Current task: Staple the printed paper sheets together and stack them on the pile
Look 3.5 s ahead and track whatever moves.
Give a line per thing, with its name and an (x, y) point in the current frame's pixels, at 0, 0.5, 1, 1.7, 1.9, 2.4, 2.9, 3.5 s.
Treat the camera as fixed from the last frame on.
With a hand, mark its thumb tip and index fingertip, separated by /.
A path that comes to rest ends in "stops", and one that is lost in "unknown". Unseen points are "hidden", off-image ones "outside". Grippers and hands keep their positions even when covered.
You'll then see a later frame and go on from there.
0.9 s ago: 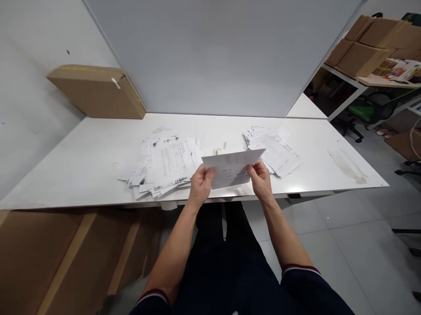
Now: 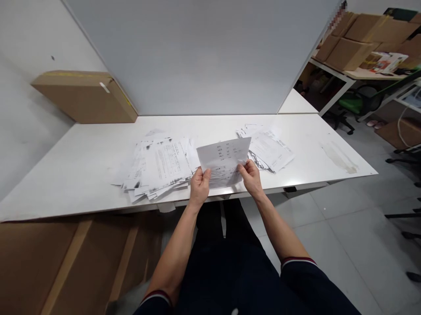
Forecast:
thin set of printed white sheets: (224, 161) (230, 163) (229, 163) (239, 190) (238, 195) (236, 190) (237, 198) (235, 188)
left hand: (210, 170)/(212, 167) (216, 174)/(215, 171) (218, 171)/(218, 168) (226, 182)/(226, 184) (224, 183)/(222, 189) (223, 180)/(222, 187) (225, 185)/(223, 191) (211, 171)/(211, 162)
right hand: (239, 165)/(239, 164) (243, 168)/(243, 167) (245, 169)/(244, 167) (252, 184)/(250, 186) (250, 186)/(248, 188) (345, 156)/(385, 141) (262, 177)/(261, 172) (243, 177)/(242, 179)

